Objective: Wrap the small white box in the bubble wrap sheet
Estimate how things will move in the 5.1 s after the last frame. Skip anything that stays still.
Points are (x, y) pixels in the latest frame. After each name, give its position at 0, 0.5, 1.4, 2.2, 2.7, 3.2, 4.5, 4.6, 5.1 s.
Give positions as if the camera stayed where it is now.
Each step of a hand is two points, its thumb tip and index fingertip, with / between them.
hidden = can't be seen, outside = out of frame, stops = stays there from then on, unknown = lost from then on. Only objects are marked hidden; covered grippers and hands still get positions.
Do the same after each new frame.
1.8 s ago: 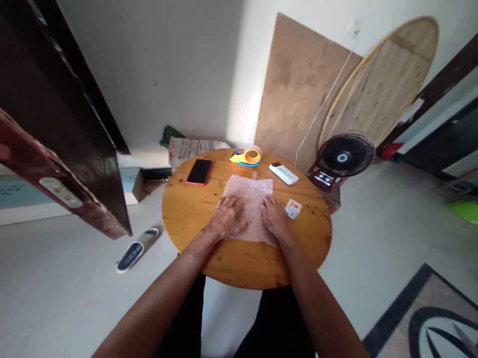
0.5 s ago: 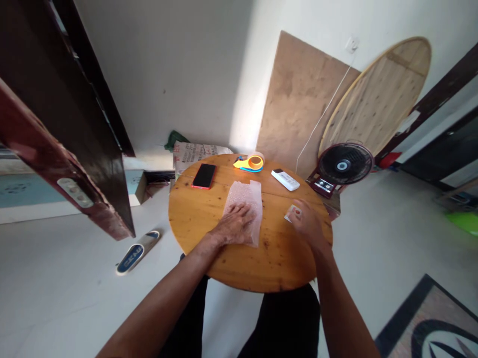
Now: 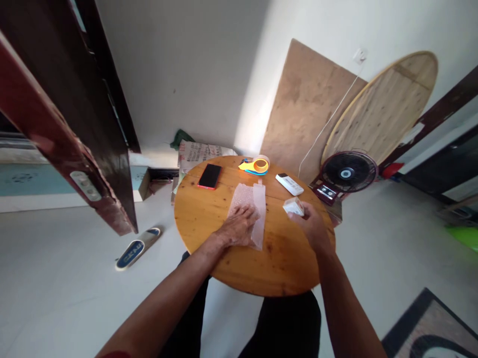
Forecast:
small white box: (294, 208) (230, 205) (261, 213) (261, 215) (261, 215) (262, 215) (268, 216) stops
bubble wrap sheet: (248, 213) (250, 212) (253, 215) (253, 216) (252, 217) (253, 216) (261, 209) stops
left hand: (256, 250)/(260, 216) (256, 246)/(258, 218) (248, 220)/(249, 210) (247, 218)/(249, 209) (246, 218)/(249, 209) (248, 219)/(250, 209) (255, 219)/(255, 219) (256, 215)/(256, 217) (262, 213)/(259, 212)
right hand: (291, 212)/(293, 205) (230, 209)/(235, 206) (258, 220)/(260, 205) (261, 222)/(260, 208) (261, 222)/(261, 206) (260, 224)/(262, 205) (285, 203)/(274, 203) (287, 203)/(276, 203) (269, 214)/(268, 206)

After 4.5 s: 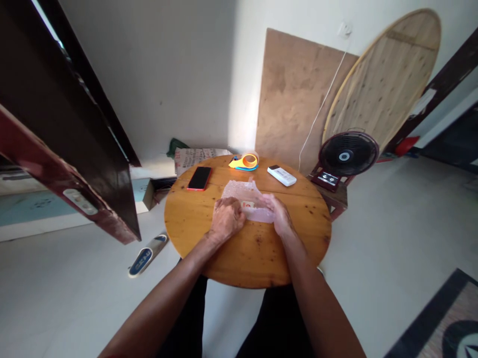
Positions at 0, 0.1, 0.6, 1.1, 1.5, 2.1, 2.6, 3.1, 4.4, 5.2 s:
left hand: (241, 213)/(241, 214) (242, 210)/(242, 212) (248, 207)/(245, 207) (248, 207)/(241, 208) (247, 207)/(242, 205) (245, 208)/(242, 206) (246, 208)/(242, 205) (244, 207)/(241, 202) (226, 207)/(216, 205) (239, 205)/(236, 208)
right hand: (270, 195)/(262, 196) (271, 194)/(263, 196) (253, 207)/(255, 199) (254, 206)/(256, 207) (253, 206)/(255, 208) (254, 205)/(257, 210) (256, 204)/(257, 209) (257, 207)/(256, 202) (245, 216)/(241, 208) (247, 216)/(241, 208)

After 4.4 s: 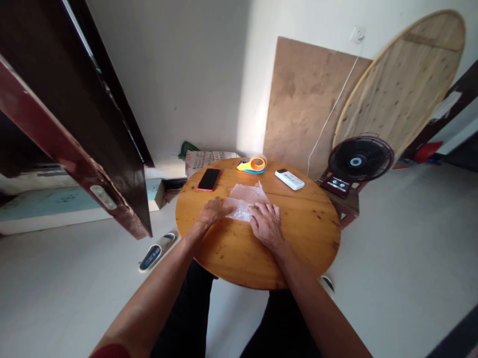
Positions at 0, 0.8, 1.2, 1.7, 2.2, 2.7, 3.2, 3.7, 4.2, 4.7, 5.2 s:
bubble wrap sheet: (246, 203) (250, 202) (253, 198) (253, 198) (256, 203) (255, 203) stops
left hand: (233, 208)/(224, 205) (246, 207)/(244, 209) (248, 211)/(251, 211) (251, 216)/(257, 210) (250, 220)/(257, 217) (251, 220)/(256, 217) (252, 220)/(257, 214) (252, 221)/(258, 213) (251, 220)/(257, 215) (252, 208)/(249, 210) (252, 211)/(251, 211)
right hand: (252, 217)/(248, 209) (254, 217)/(248, 210) (256, 218)/(252, 203) (256, 218)/(253, 203) (270, 211)/(269, 201) (266, 211)/(269, 204) (263, 208)/(265, 202) (258, 205)/(260, 198) (259, 210)/(259, 200) (254, 214)/(256, 199) (261, 211)/(260, 198)

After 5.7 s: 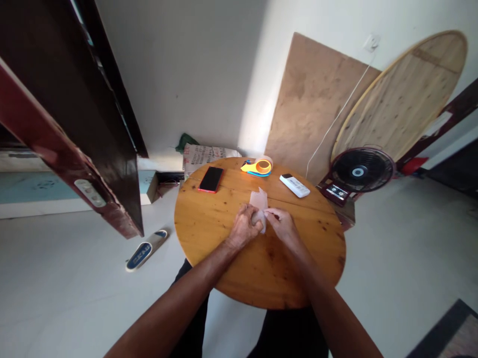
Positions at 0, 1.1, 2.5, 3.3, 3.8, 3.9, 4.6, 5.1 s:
bubble wrap sheet: (258, 208) (259, 205) (262, 202) (263, 205) (261, 210) (260, 213) (259, 225) (258, 226)
left hand: (258, 221)/(261, 213) (258, 223)/(264, 214) (259, 224)/(266, 212) (258, 223)/(265, 211) (258, 222)/(259, 214) (258, 222)/(257, 213) (253, 224)/(257, 221) (250, 232)/(258, 219)
right hand: (267, 213)/(262, 213) (261, 207)/(264, 209) (262, 200)/(261, 197) (263, 199)/(263, 201) (262, 209)/(264, 213) (264, 213)/(264, 218) (264, 226)/(257, 224) (265, 233)/(258, 225)

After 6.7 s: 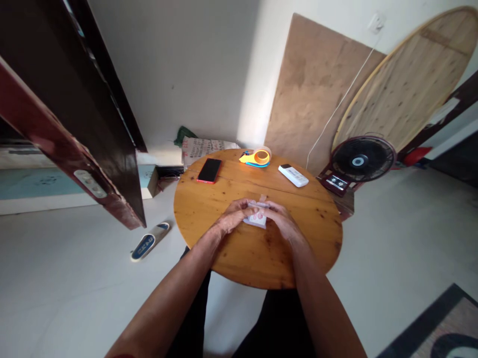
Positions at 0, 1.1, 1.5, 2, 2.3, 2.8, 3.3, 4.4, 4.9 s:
left hand: (260, 210)/(259, 206) (260, 209)/(256, 200) (260, 209)/(257, 199) (262, 212)/(261, 203) (264, 216)/(264, 204) (266, 223)/(269, 206) (266, 222)/(269, 203) (262, 211)/(259, 200) (264, 213)/(261, 203)
right hand: (261, 210)/(257, 207) (264, 204)/(263, 195) (270, 202)/(264, 205) (266, 201)/(260, 200) (266, 203)/(263, 204) (266, 203)/(264, 205) (267, 204)/(265, 205) (273, 200)/(270, 197) (268, 202)/(267, 203)

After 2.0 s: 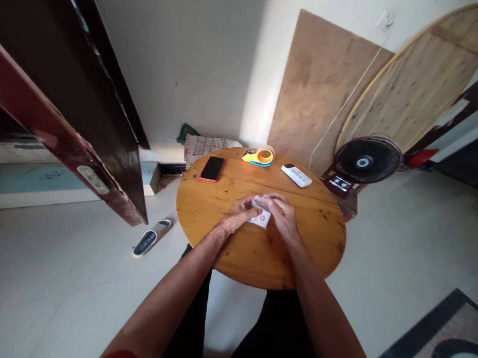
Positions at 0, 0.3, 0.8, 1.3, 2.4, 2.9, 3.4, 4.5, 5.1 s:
left hand: (265, 212)/(264, 202) (267, 216)/(267, 203) (269, 223)/(272, 206) (269, 222)/(272, 203) (266, 210)/(263, 200) (267, 213)/(264, 202) (266, 211)/(263, 203) (262, 204)/(260, 205) (260, 203)/(257, 203)
right hand: (270, 201)/(263, 199) (269, 203)/(266, 204) (269, 203)/(268, 205) (270, 203)/(268, 205) (277, 200)/(273, 197) (272, 202)/(271, 202) (269, 204)/(269, 205) (263, 211)/(260, 213) (261, 212)/(256, 213)

